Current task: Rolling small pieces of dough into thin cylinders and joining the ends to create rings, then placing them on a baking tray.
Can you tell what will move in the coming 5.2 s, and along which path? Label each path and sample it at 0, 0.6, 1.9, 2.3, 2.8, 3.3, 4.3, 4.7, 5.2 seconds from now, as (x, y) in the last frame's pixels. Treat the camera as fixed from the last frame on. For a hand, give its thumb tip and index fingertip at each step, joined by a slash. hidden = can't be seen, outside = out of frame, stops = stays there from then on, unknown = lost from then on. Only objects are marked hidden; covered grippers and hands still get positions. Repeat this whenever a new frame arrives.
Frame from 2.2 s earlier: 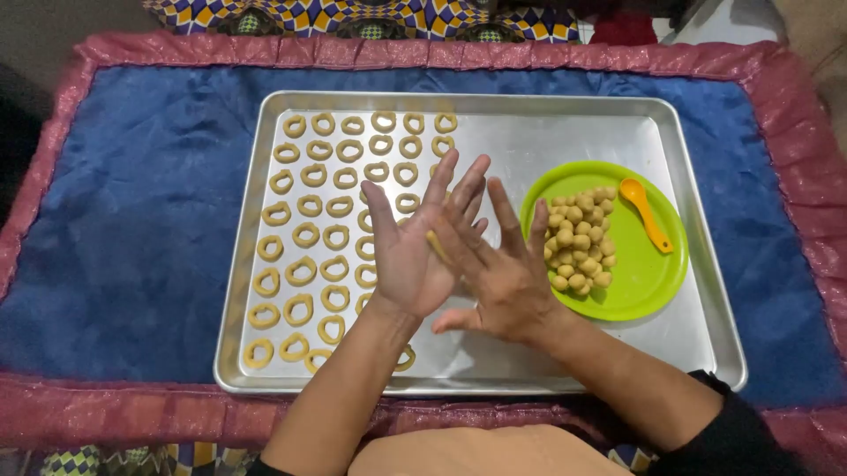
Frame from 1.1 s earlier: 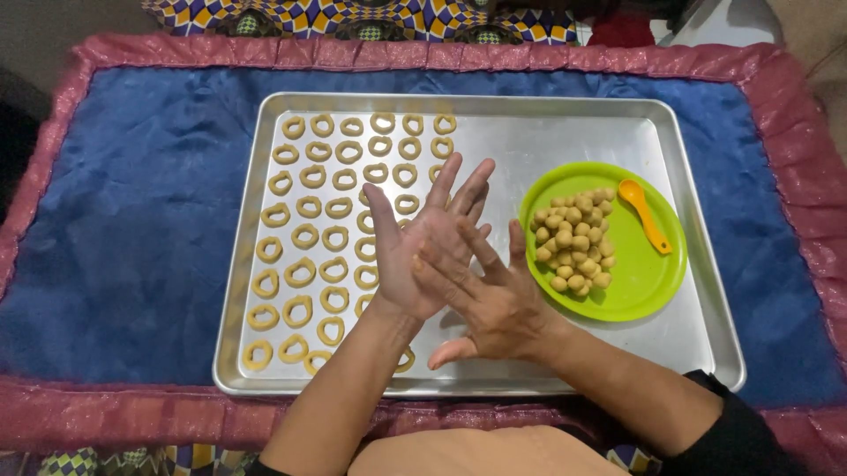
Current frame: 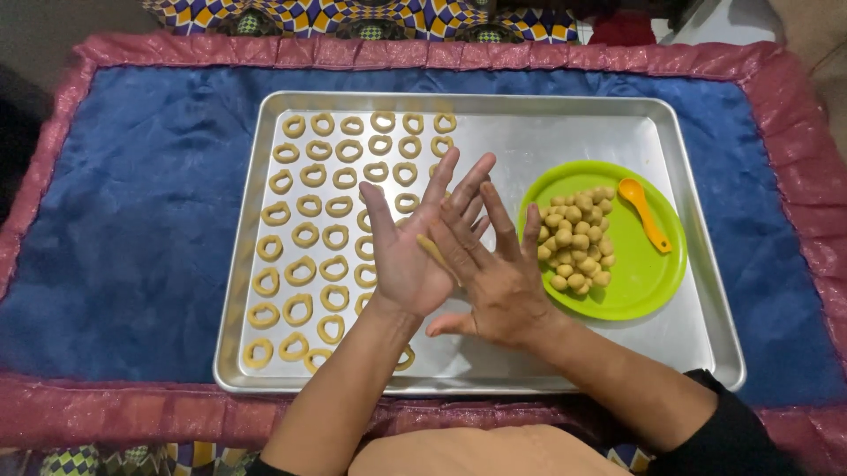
yellow dough piece: (435, 254) (420, 242) (456, 225) (454, 222) (469, 225) (480, 228) (441, 259) stops
yellow dough piece: (471, 283) (471, 283) (471, 283) (471, 283) (471, 283) (471, 283) (471, 283) (466, 270) (461, 253)
left hand: (352, 190)/(458, 145) (357, 192)/(458, 147) (453, 186)/(462, 191) (426, 177)/(427, 175) (453, 192)/(448, 192) (476, 220)/(473, 213) (427, 250)/(430, 235) (427, 216)/(434, 195) (442, 213)/(442, 211)
right hand: (419, 340)/(425, 224) (421, 350)/(421, 231) (467, 236)/(466, 200) (486, 224)/(480, 223) (498, 213)/(492, 208) (491, 210)/(490, 208) (444, 257)/(449, 252) (455, 247)/(450, 244) (463, 261)/(465, 251)

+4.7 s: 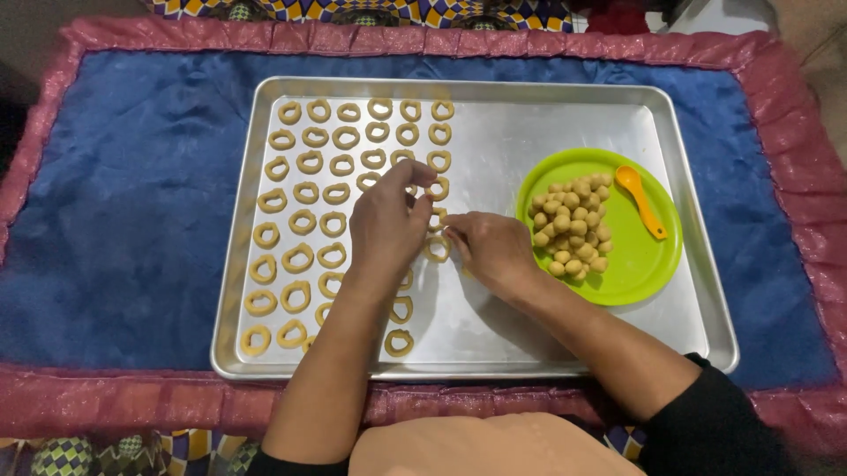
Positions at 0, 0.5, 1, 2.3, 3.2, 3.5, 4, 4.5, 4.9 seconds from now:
yellow dough piece: (464, 257) (459, 240) (451, 210) (443, 242) (423, 241) (432, 245) (443, 218) (429, 232) (436, 228)
left hand: (424, 202)/(432, 180) (439, 199)/(439, 197) (357, 182)/(445, 122) (335, 183)/(429, 128) (339, 180)/(439, 130) (345, 178)/(449, 136) (359, 183)/(453, 143) (355, 183)/(452, 137) (360, 185)/(460, 140)
right hand: (452, 235)/(447, 232) (460, 248)/(462, 238) (436, 303)/(453, 186) (414, 349)/(408, 253) (422, 343)/(418, 249) (449, 265)/(432, 253) (437, 301)/(443, 207) (424, 338)/(425, 236) (428, 331)/(435, 225)

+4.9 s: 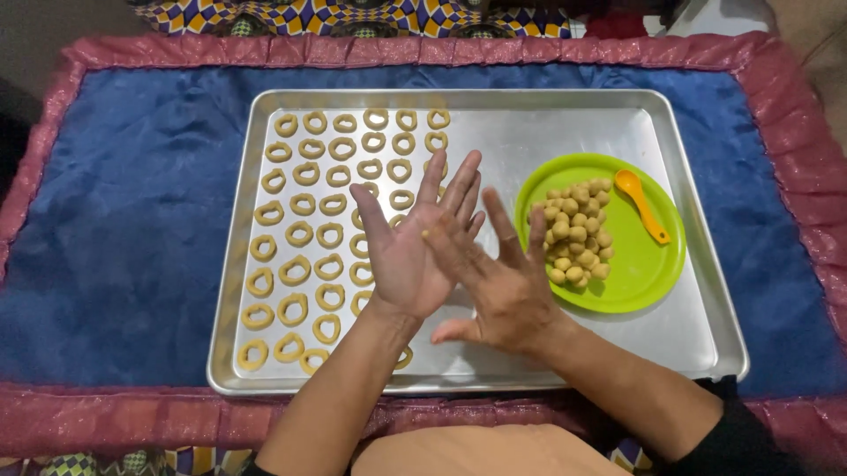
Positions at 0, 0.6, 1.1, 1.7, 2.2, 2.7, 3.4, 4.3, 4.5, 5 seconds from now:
yellow dough piece: (426, 234) (432, 238) (436, 241) (435, 241) (435, 241) hidden hidden (462, 247) (479, 245) (460, 207)
left hand: (351, 195)/(450, 148) (355, 192)/(451, 152) (352, 195)/(450, 160) (352, 195)/(449, 155) (355, 197)/(453, 161) (354, 193)/(458, 153) (355, 187)/(458, 149) (402, 189)/(497, 159) (477, 201)/(499, 215) (441, 174)/(451, 182)
right hand: (423, 336)/(427, 231) (421, 344)/(415, 248) (427, 316)/(429, 224) (417, 346)/(415, 246) (423, 323)/(431, 223) (416, 328)/(421, 226) (424, 337)/(421, 221) (449, 250)/(451, 228) (484, 220)/(489, 203) (471, 236)/(477, 206)

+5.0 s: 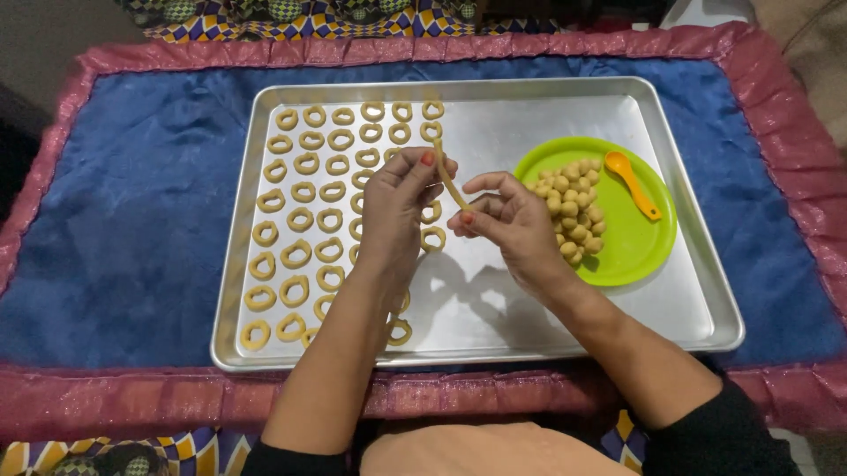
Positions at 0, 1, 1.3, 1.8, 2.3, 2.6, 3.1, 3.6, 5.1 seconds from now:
yellow dough piece: (449, 181) (460, 212) (448, 233) (434, 278) (435, 277) (435, 276) (435, 276) (435, 276) hidden
yellow dough piece: hidden hidden hidden hidden hidden hidden hidden (577, 166) (437, 214)
left hand: (432, 154)/(441, 162) (454, 206)/(456, 199) (444, 228)/(444, 219) (426, 280)/(422, 264) (420, 272)/(422, 262) (435, 230)/(420, 202) (443, 169)/(435, 145) (437, 172)/(455, 161) (340, 178)/(438, 127)
right hand: (462, 214)/(467, 187) (469, 203)/(472, 194) (451, 225)/(455, 216) (439, 270)/(439, 266) (444, 264)/(439, 261) (472, 232)/(470, 221) (572, 190)/(572, 184) (581, 158)/(580, 154) (419, 295)/(435, 195)

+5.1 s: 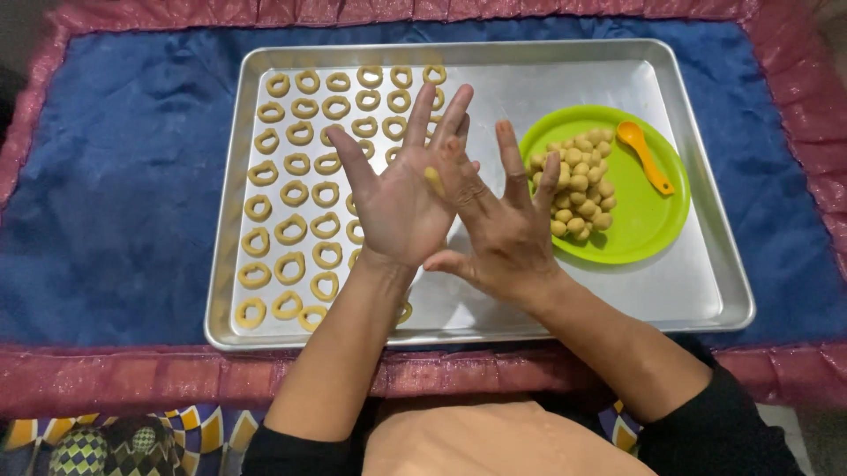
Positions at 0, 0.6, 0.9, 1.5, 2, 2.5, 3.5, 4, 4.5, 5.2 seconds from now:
yellow dough piece: (433, 178) (440, 189) (430, 192) (440, 194) (414, 186) hidden hidden (446, 201) (419, 188) (420, 190)
left hand: (327, 139)/(433, 83) (337, 138)/(439, 90) (339, 144)/(444, 92) (341, 134)/(444, 95) (339, 139)/(445, 93) (340, 141)/(447, 94) (347, 140)/(458, 98) (349, 138)/(468, 100) (343, 141)/(450, 96) (342, 136)/(454, 91)
right hand: (415, 265)/(431, 159) (415, 261)/(434, 158) (413, 277)/(423, 172) (435, 257)/(457, 141) (408, 306)/(407, 201) (409, 305)/(407, 201) (405, 317)/(396, 213) (440, 246)/(466, 135) (412, 312)/(407, 204) (424, 299)/(417, 186)

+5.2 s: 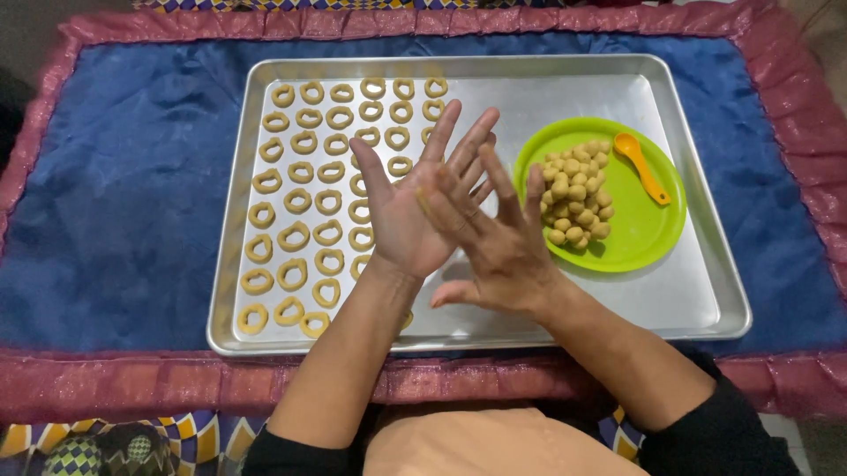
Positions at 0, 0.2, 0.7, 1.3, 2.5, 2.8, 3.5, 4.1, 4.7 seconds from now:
yellow dough piece: (422, 198) (421, 198) (401, 205) (460, 219) (484, 187) (483, 193) (451, 253) (431, 286) (431, 288)
left hand: (347, 145)/(456, 102) (344, 150)/(451, 106) (344, 148)/(454, 100) (400, 148)/(491, 130) (468, 172)/(465, 165) (481, 182)/(476, 176) (444, 256)/(443, 231) (416, 284)/(419, 266) (444, 176)/(434, 152)
right hand: (425, 305)/(419, 194) (421, 293)/(419, 188) (404, 312)/(401, 208) (451, 214)/(457, 195) (507, 169)/(503, 154) (495, 176)/(500, 162) (456, 249)/(456, 236) (435, 279)/(441, 275) (547, 206)/(543, 196)

